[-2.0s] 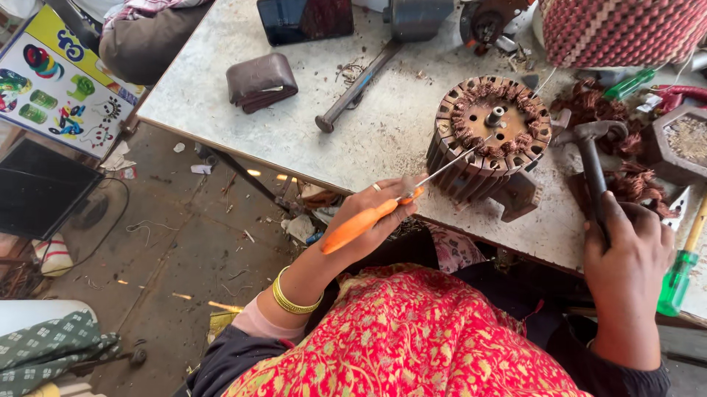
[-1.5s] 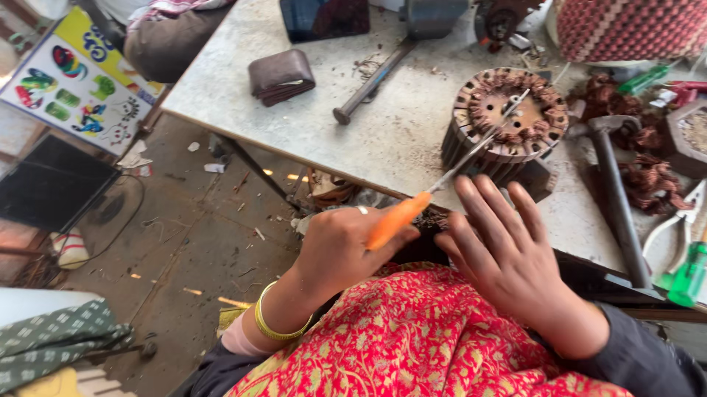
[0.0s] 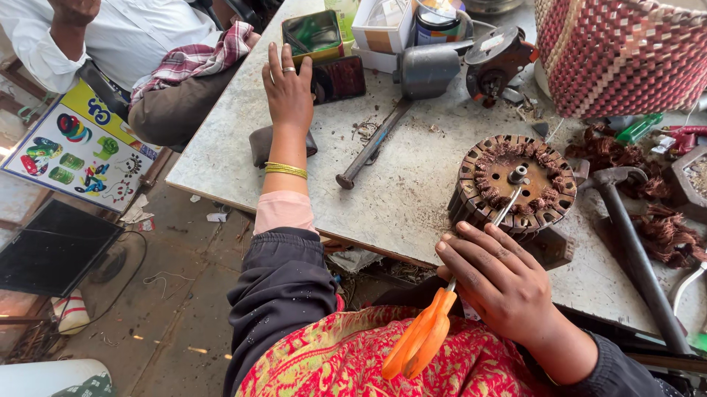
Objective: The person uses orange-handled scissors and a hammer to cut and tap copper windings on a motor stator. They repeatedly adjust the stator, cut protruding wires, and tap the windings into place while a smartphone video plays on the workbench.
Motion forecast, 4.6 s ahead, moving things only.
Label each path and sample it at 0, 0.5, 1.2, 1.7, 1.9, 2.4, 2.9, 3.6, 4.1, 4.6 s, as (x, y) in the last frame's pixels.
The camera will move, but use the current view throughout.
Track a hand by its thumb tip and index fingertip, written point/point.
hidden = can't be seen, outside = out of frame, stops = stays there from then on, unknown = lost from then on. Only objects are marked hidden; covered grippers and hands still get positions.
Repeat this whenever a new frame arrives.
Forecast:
left hand: (311, 91)/(307, 55) (329, 89)/(306, 44) (357, 72)/(323, 5) (358, 68)/(328, 2) (359, 65)/(317, 2) (321, 85)/(272, 32) (322, 66)/(271, 21) (319, 80)/(272, 34) (332, 64)/(278, 24) outside/(387, 308)

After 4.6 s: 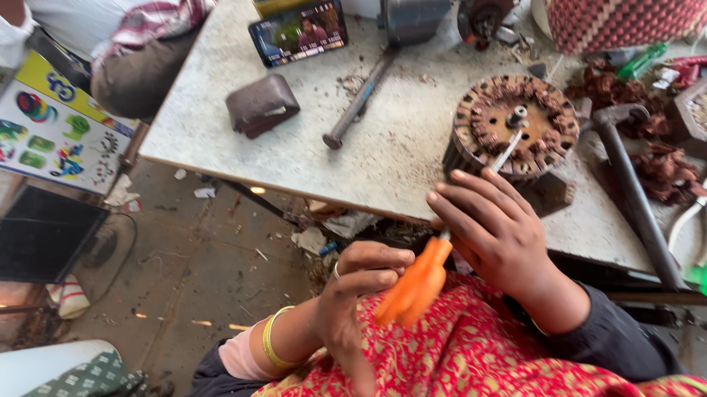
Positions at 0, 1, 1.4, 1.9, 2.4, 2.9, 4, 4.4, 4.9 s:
orange-handled scissors: (447, 232) (424, 215) (403, 188) (410, 199) (410, 199) (408, 200) (417, 214) (426, 213) (419, 208)
motor stator with copper windings: (514, 132) (501, 134) (502, 132) (502, 140) (503, 144) (502, 143) (503, 140) (510, 138) (510, 144)
left hand: (372, 396)/(383, 273) (340, 267)/(356, 243) (293, 193)/(320, 193) (312, 222)/(328, 203) (306, 215)/(330, 201) (310, 217)/(331, 202) (365, 257)/(347, 222) (377, 255)/(357, 216) (359, 247)/(345, 216)
right hand: (446, 225)/(429, 193) (522, 181)/(566, 88) (522, 181)/(562, 92) (512, 185)/(559, 115) (495, 180)/(479, 171) (498, 176)/(489, 164) (492, 185)/(515, 163) (502, 176)/(513, 172) (522, 171)/(552, 98)

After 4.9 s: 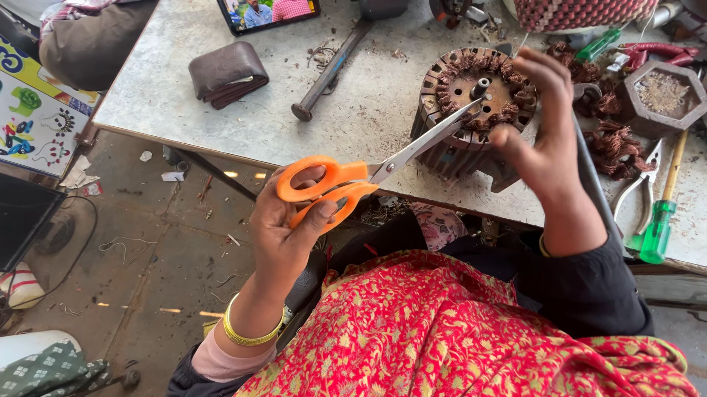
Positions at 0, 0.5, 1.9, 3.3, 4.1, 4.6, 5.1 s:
orange-handled scissors: (388, 168) (405, 186) (485, 211) (568, 243) (575, 253) (575, 237) (578, 243)
motor stator with copper windings: (476, 106) (475, 104) (472, 110) (493, 100) (485, 101) stops
left hand: (328, 205)/(315, 173) (363, 245)/(371, 230) (503, 367)/(524, 280) (470, 156)/(453, 58) (468, 155)/(450, 55) (466, 156)/(444, 58) (467, 156)/(445, 59)
right hand: (486, 132)/(517, 61) (489, 113)/(480, 110) (534, 280)/(524, 246) (668, 287)/(571, 280) (575, 343)/(598, 260) (583, 334)/(603, 244) (581, 335)/(605, 250)

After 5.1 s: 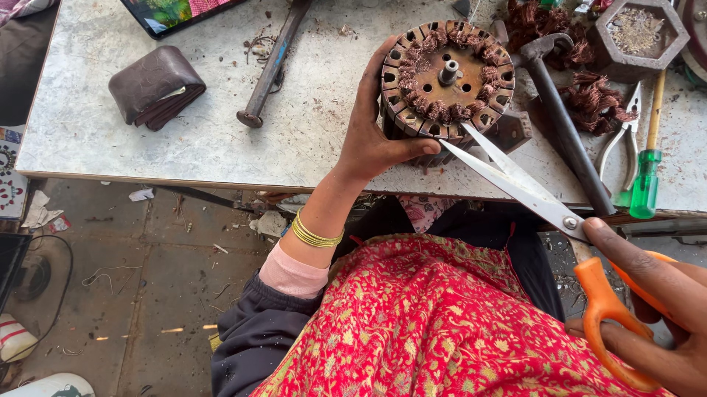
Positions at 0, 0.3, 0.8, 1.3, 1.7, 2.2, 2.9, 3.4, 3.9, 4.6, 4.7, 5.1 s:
orange-handled scissors: (570, 223) (569, 219) (552, 223) (487, 235) (512, 227) (522, 220) (471, 228) (437, 225) (406, 221) (368, 192) (367, 193) (387, 211)
motor stator with copper windings: (446, 88) (448, 87) (447, 91) (449, 93) (447, 95) (450, 98) (454, 104) (454, 104) (447, 97) stops
left hand: (438, 156)/(394, 47) (439, 156)/(393, 46) (438, 155)/(391, 46) (438, 159)/(396, 42) (432, 157)/(393, 43) (437, 158)/(397, 45) (443, 159)/(380, 60) (472, 375)/(514, 392) (371, 310)/(363, 308) (304, 248)/(279, 217) (302, 252)/(289, 223) (350, 293)/(359, 284)
right hand: (586, 321)/(600, 227) (581, 319)/(600, 230) (687, 277)/(588, 284) (577, 314)/(486, 304) (632, 284)/(514, 268) (647, 264)/(566, 311) (542, 317)/(488, 223) (452, 326)/(451, 226) (464, 148)/(508, 11) (454, 146)/(490, 22) stops

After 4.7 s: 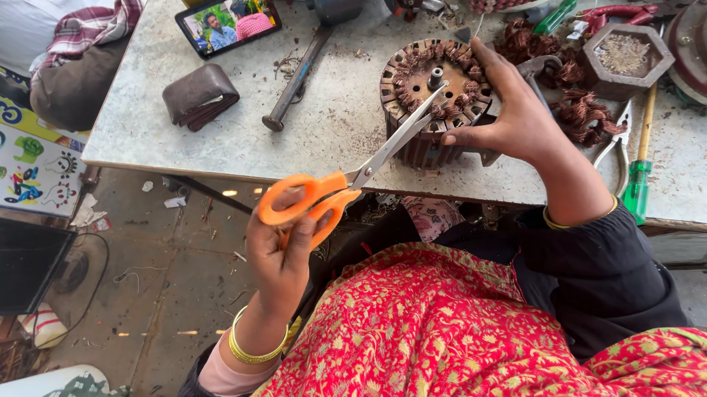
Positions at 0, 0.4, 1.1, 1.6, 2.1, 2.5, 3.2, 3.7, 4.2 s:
orange-handled scissors: (366, 173) (379, 183) (394, 186) (380, 189) (364, 177) (355, 165) (365, 179) (447, 204) (452, 203)
motor stator with copper windings: (435, 97) (436, 99) (435, 98) (436, 96) (440, 96) (435, 95) (434, 98) (418, 112) (418, 112)
left hand: (307, 220)/(298, 194) (344, 253)/(352, 243) (379, 274)/(373, 260) (360, 294)/(341, 264) (274, 231)/(287, 233) (239, 170)/(264, 201) (274, 226)/(297, 234) (490, 350)/(461, 284) (455, 116)/(429, 43)
right hand: (448, 145)/(480, 39) (447, 146)/(481, 41) (447, 143)/(480, 39) (444, 142)/(482, 38) (444, 145)/(482, 36) (441, 146)/(478, 36) (447, 148)/(482, 42) (486, 263)/(467, 245) (492, 276)/(466, 270)

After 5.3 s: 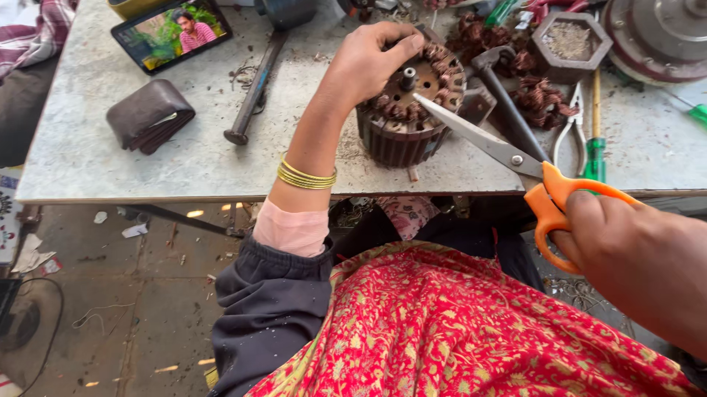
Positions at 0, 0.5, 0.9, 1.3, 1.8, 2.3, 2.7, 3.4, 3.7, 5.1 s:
orange-handled scissors: (517, 161) (507, 171) (507, 172) (505, 186) (478, 196) (464, 203) (550, 235) (542, 189) (533, 180) (542, 225)
right hand: (559, 236)/(594, 225) (541, 237)/(561, 221) (551, 238)/(556, 222) (545, 264)/(558, 251) (553, 231)/(497, 261) (551, 254)/(474, 277) (564, 291)/(579, 270) (561, 261)/(598, 217) (545, 253)/(593, 228) (628, 285)/(575, 287)

